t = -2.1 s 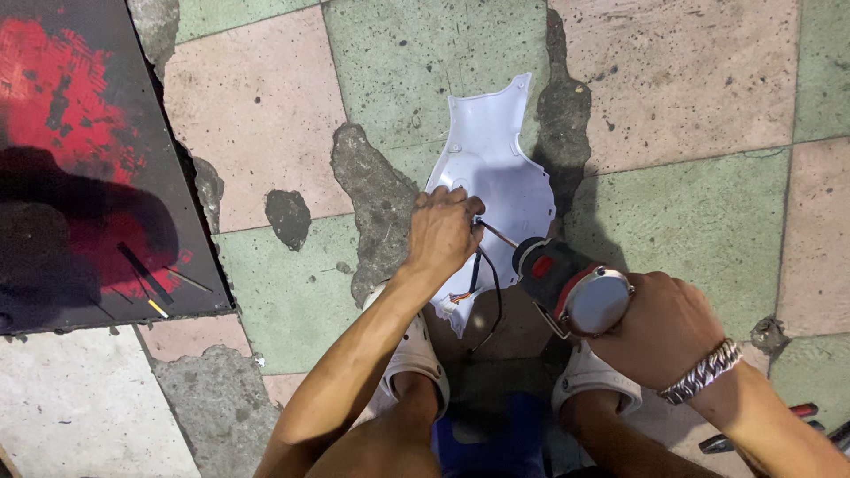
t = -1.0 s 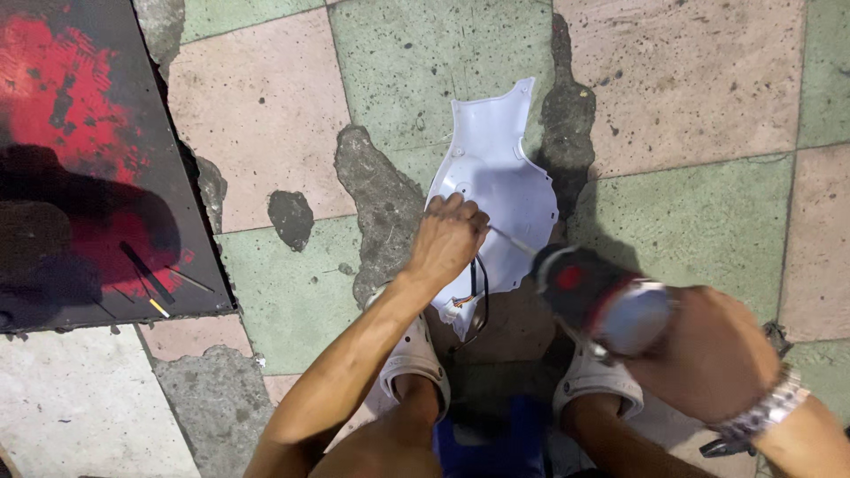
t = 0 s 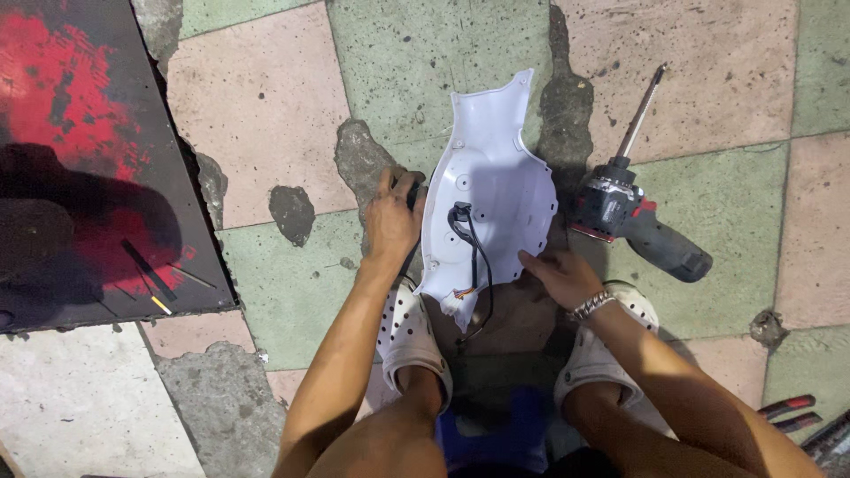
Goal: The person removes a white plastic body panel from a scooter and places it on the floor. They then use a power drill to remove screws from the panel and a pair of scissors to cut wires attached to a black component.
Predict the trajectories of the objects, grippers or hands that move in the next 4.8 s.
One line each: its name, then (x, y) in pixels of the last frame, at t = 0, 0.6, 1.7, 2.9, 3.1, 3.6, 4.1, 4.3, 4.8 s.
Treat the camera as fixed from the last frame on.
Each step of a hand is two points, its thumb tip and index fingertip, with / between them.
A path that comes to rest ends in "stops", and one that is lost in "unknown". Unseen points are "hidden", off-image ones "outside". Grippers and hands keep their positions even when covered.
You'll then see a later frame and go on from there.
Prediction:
white plastic body panel: (487, 199) (494, 222) (603, 170) (650, 50) (640, 22) (666, 42) (588, 128) stops
black oval component with wires: hidden (451, 180) (447, 218) (447, 225) (466, 216) (463, 251) (439, 383) outside outside
left hand: (423, 188)/(421, 177) (448, 220)/(444, 193) (508, 228)/(502, 183) (443, 237)/(444, 207) (469, 241)/(448, 214) (452, 215)/(451, 203) (390, 337)/(408, 337) outside outside
right hand: (530, 254)/(532, 261) (532, 273)/(529, 272) (648, 227)/(643, 230) (699, 131)/(678, 130) (686, 96)/(671, 104) (710, 99)/(694, 111) (600, 239)/(598, 165) outside/(574, 347) outside

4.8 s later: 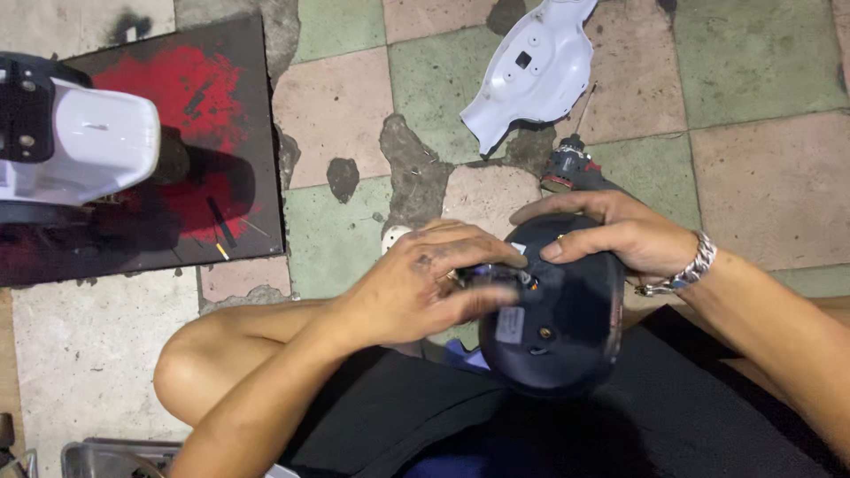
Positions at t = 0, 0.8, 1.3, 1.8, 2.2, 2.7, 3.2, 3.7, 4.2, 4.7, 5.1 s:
black oval component with wires: (551, 305) (570, 219) (571, 240) (557, 257) (548, 270) (543, 278) (547, 280) (547, 278) (545, 277) (551, 266) (553, 266)
left hand: (509, 295)/(511, 258) (506, 252)/(527, 248) (518, 254)/(528, 242) (513, 262)/(527, 262) (514, 257)/(525, 260) (511, 253)/(520, 253) (504, 256)/(523, 245) (505, 266)/(520, 239) (498, 268)/(518, 240) (508, 267)/(508, 243) (509, 266)/(509, 248)
right hand: (557, 248)/(524, 217) (557, 243)/(558, 237) (565, 245)/(568, 234) (564, 241)/(564, 229) (555, 254)/(551, 234) (550, 262)/(539, 240) (558, 258)/(540, 241) (560, 257)/(542, 241) (559, 260)/(544, 240) (564, 256)/(555, 230) (562, 256)/(557, 229)

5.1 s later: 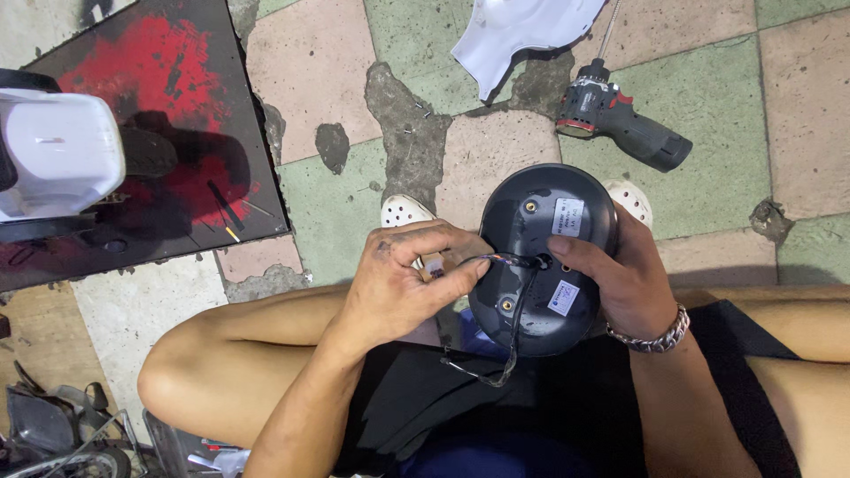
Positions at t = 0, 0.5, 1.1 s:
black oval component with wires: (543, 260) (526, 210) (439, 174)
left hand: (482, 271)/(482, 248) (476, 241)/(474, 215) (435, 214)/(438, 205)
right hand: (558, 243)/(554, 206) (543, 188)/(533, 180) (443, 161)/(450, 150)

